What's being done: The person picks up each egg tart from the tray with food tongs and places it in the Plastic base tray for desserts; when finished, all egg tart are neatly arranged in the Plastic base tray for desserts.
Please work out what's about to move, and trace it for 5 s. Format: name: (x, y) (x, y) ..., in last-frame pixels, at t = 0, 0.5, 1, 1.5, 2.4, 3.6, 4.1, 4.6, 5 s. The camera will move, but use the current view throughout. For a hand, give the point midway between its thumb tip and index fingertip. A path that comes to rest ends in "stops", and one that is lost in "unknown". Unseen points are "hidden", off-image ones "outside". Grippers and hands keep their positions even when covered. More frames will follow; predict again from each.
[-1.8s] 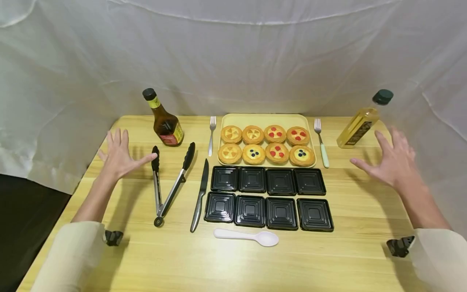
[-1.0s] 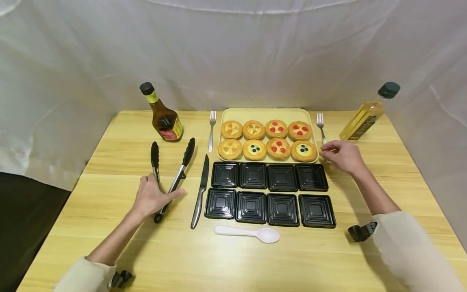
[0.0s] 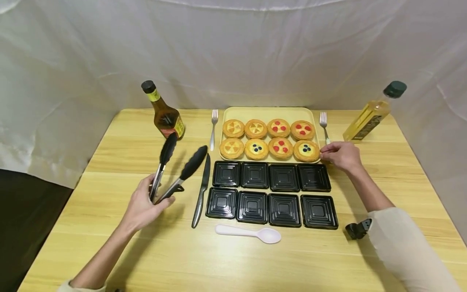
metal tongs with black tips: (169, 178) (190, 168) (197, 164) (188, 171) (192, 170) (213, 157) (211, 175) (220, 162) (244, 151)
egg tart with yellow fruit wedges: (232, 148) (232, 148) (232, 148) (228, 155) (226, 170) stops
egg tart with blueberries: (256, 149) (256, 149) (256, 149) (256, 149) (256, 149) (255, 148) (256, 170) stops
left hand: (167, 185) (191, 169) (199, 165) (189, 170) (196, 170) (217, 158) (215, 176) (224, 163) (247, 155)

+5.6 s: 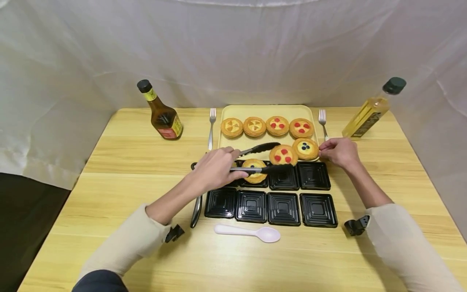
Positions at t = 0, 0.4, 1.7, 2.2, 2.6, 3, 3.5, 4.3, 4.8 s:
metal tongs with black tips: (243, 161) (243, 174) (271, 154) (273, 170) (276, 174) (256, 167) (201, 142) (186, 153) (168, 201)
egg tart with strawberries: (283, 157) (284, 173) stops
egg tart with blueberries: (306, 148) (306, 148) (305, 149) (316, 168) (317, 173) stops
egg tart with yellow fruit wedges: (232, 127) (232, 127) (232, 127) (232, 127) (232, 127) (232, 127) (232, 127) (230, 135) (225, 195)
left hand: (245, 165) (246, 177) (269, 165) (272, 178) (277, 181) (256, 169) (205, 145) (187, 155) (170, 201)
right hand: (321, 152) (321, 153) (321, 152) (318, 143) stops

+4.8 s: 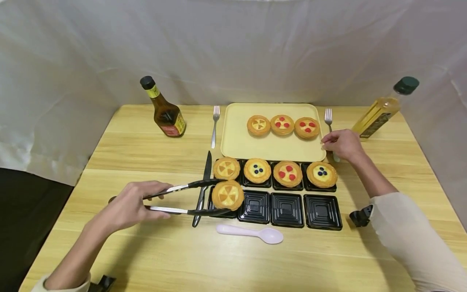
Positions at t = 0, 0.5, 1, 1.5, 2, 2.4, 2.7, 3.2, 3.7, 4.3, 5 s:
metal tongs with black tips: (170, 200) (165, 202) (194, 156) (222, 133) (215, 143) (203, 181) (204, 201) (206, 182) (236, 135) (246, 129) (236, 179)
egg tart with yellow fruit wedges: (258, 125) (258, 125) (258, 125) (259, 126) (259, 135) (256, 176) (257, 204) stops
egg tart with strawberries: (282, 125) (282, 125) (282, 125) (282, 125) (282, 125) (282, 125) (282, 125) (282, 125) (282, 125) (281, 126) (291, 177)
left hand: (173, 200) (169, 203) (201, 155) (223, 134) (215, 145) (203, 181) (205, 200) (207, 182) (236, 137) (247, 130) (238, 180)

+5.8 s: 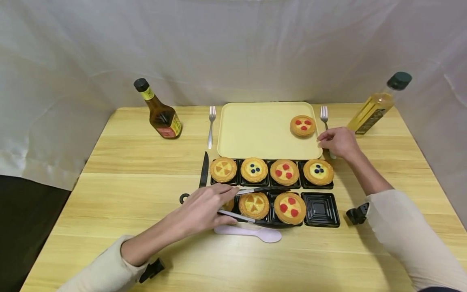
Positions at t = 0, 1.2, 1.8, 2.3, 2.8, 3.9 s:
metal tongs with black tips: (236, 204) (270, 129) (261, 143) (274, 200) (276, 201) (167, 180)
egg tart with strawberries: (303, 126) (304, 126) (308, 139) (328, 208) (322, 208) (322, 208)
left hand: (238, 204) (269, 138) (262, 147) (274, 200) (275, 204) (168, 181)

